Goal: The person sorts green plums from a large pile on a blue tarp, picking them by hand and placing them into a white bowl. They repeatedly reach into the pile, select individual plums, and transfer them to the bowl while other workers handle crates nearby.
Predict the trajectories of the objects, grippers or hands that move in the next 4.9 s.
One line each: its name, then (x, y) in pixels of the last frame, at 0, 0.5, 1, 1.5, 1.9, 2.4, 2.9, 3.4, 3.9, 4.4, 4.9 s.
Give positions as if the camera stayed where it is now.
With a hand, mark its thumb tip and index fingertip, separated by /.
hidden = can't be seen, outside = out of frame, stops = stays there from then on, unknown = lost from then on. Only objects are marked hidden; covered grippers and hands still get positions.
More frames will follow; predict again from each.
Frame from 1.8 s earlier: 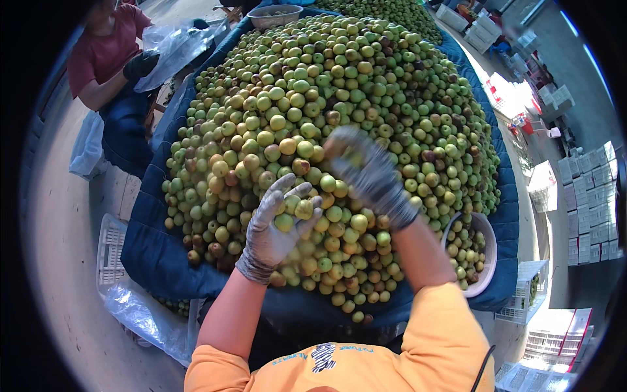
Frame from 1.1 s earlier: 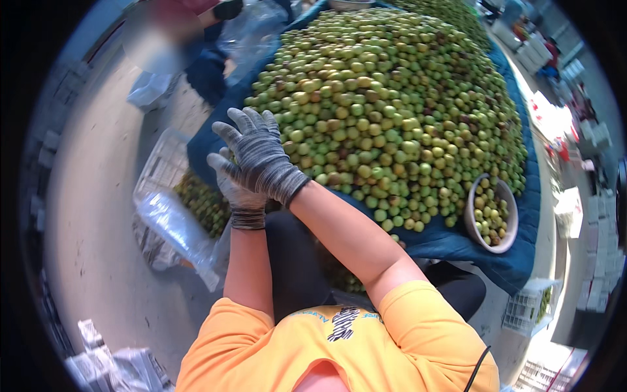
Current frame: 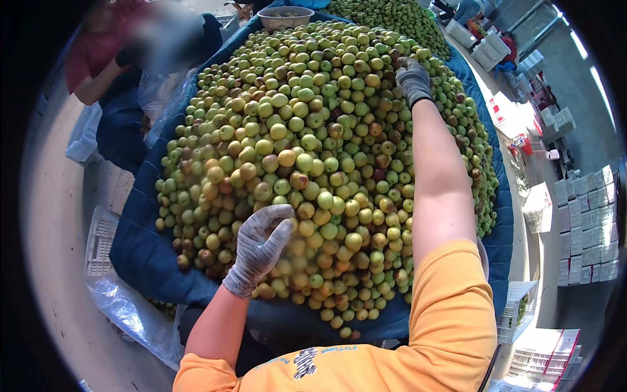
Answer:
white plastic bowl of plums: (483, 259) (483, 259) (483, 259) (483, 259) (483, 259) (483, 259) (452, 251) (456, 260) (493, 277) (502, 287) (506, 284)
left hand: (290, 226)/(290, 213) (289, 226)/(290, 212) (293, 225)/(295, 211) (245, 216)/(249, 201) (237, 228)/(245, 207) (157, 297)/(172, 290) (174, 321)/(184, 306) (343, 328)/(351, 318) (335, 339)/(336, 329) (369, 323)/(381, 317) (368, 307)/(378, 299)
right hand: (399, 70)/(399, 62) (392, 64)/(398, 62) (369, 92)/(374, 84) (324, 163)/(329, 150) (283, 190)/(299, 169) (347, 319)/(361, 285) (471, 279)/(474, 279) (473, 282)/(476, 278) (493, 293)/(494, 294) (501, 287)/(518, 290) (470, 161)/(477, 145)

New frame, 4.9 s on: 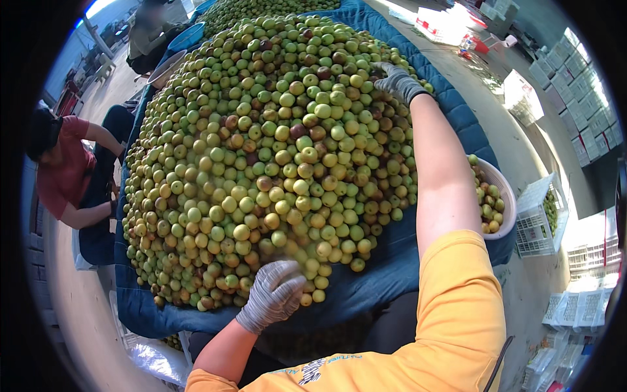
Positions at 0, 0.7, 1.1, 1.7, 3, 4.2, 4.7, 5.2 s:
handful of reddish and yellow plums: hidden (286, 252) (276, 258) (270, 257) (260, 258) (270, 258) stops
left hand: (301, 291)/(304, 280) (271, 240)/(290, 230) (264, 237)/(275, 230) (270, 252)/(272, 239) (241, 233)/(256, 233) (263, 247)/(272, 229) (265, 252)/(274, 238) (267, 253)/(277, 241)
right hand: (372, 84)/(376, 64) (294, 221)/(283, 200) (326, 122)/(333, 106) (299, 99)/(298, 76) (252, 113)/(258, 103) (383, 139)/(394, 128) (326, 207)/(325, 192) (407, 101)/(410, 96)

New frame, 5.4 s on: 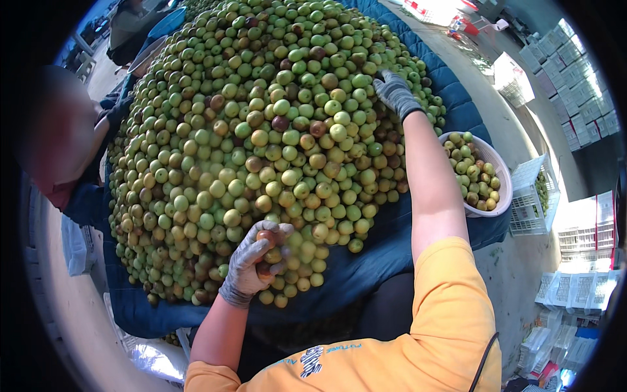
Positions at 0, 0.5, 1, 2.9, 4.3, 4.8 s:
handful of reddish and yellow plums: (268, 250) (271, 250) (272, 251) (255, 247) (258, 250) (261, 251)
left hand: (264, 242)/(271, 227) (270, 244)/(278, 229) (270, 243)/(279, 227) (240, 229)/(259, 221) (252, 232)/(263, 226) (254, 232)/(268, 226)
right hand: (369, 80)/(378, 72) (365, 82)/(366, 73) (328, 98)/(332, 88) (281, 70)/(283, 63) (300, 42)/(320, 37) (284, 55)/(299, 44)

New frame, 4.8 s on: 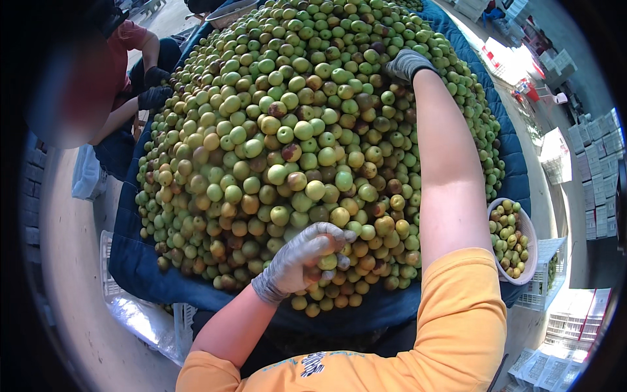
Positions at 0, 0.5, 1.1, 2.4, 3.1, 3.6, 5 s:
handful of reddish and yellow plums: (324, 261) (328, 264) (320, 262) (337, 275) (325, 276) (300, 287) (294, 296)
left hand: (325, 239)/(338, 237) (331, 245)/(346, 239) (312, 233)/(336, 228) (311, 268)/(347, 248) (305, 260)/(343, 248) (277, 271)/(317, 254) (272, 282)/(311, 266)
right hand: (386, 68)/(400, 63) (390, 79)/(383, 64) (331, 230)/(331, 203) (371, 248)/(362, 206) (388, 210)/(380, 205) (295, 155)/(309, 145) (362, 128)/(368, 120)

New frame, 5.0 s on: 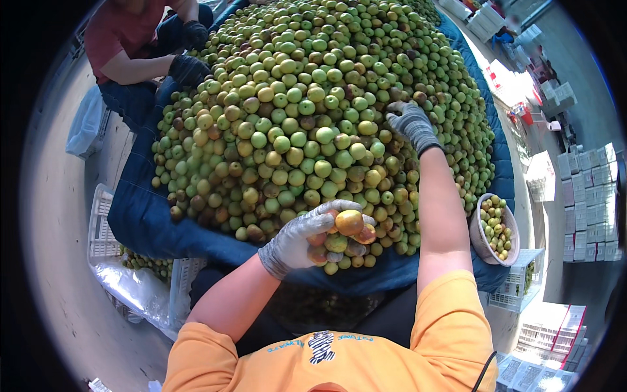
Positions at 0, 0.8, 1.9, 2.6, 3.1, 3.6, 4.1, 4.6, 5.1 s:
handful of reddish and yellow plums: (343, 233) (356, 232) (361, 229) (191, 281) hidden hidden hidden hidden hidden
left hand: (329, 216)/(358, 208) (337, 209)/(363, 207) (346, 208)/(371, 203) (167, 265)/(177, 253) (115, 288)/(122, 275) (314, 242)/(317, 220) (386, 248)/(405, 238) (363, 242)/(374, 234) (317, 187)/(320, 179)
right hand: (388, 114)/(392, 109) (394, 173)/(405, 157) (414, 114)/(421, 111) (227, 270)/(209, 233) (163, 263)/(159, 236) (465, 213)/(455, 204) (458, 212)/(450, 204) (435, 213)/(440, 202) (384, 185)/(388, 165)

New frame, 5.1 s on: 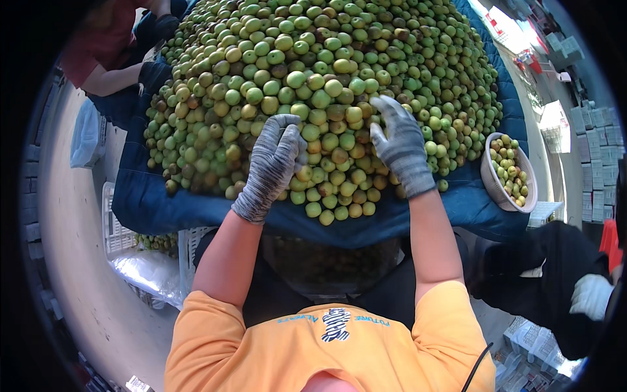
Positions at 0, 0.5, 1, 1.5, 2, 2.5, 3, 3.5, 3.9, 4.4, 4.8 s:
handful of yellowish plums: hidden hidden (262, 163) (232, 161) (289, 178) (339, 193) (368, 193) (522, 191) hidden hidden hidden
left hand: (296, 131)/(301, 123) (314, 148)/(317, 141) (264, 127)/(267, 127) (222, 132)/(236, 125) (312, 180)/(309, 156) (343, 199)/(334, 172) (341, 205)/(355, 181) (266, 134)/(269, 114) (280, 135)/(272, 117) (336, 172)/(337, 153) (354, 186)/(360, 173)
right hand: (375, 124)/(376, 102) (348, 151)/(349, 126) (369, 143)/(366, 123) (322, 147)/(335, 130) (334, 140)/(349, 122) (361, 183)/(336, 181) (389, 184)/(371, 163) (538, 200)/(535, 179) (488, 186)/(480, 172) (513, 170)/(517, 164) (509, 171)/(514, 161)

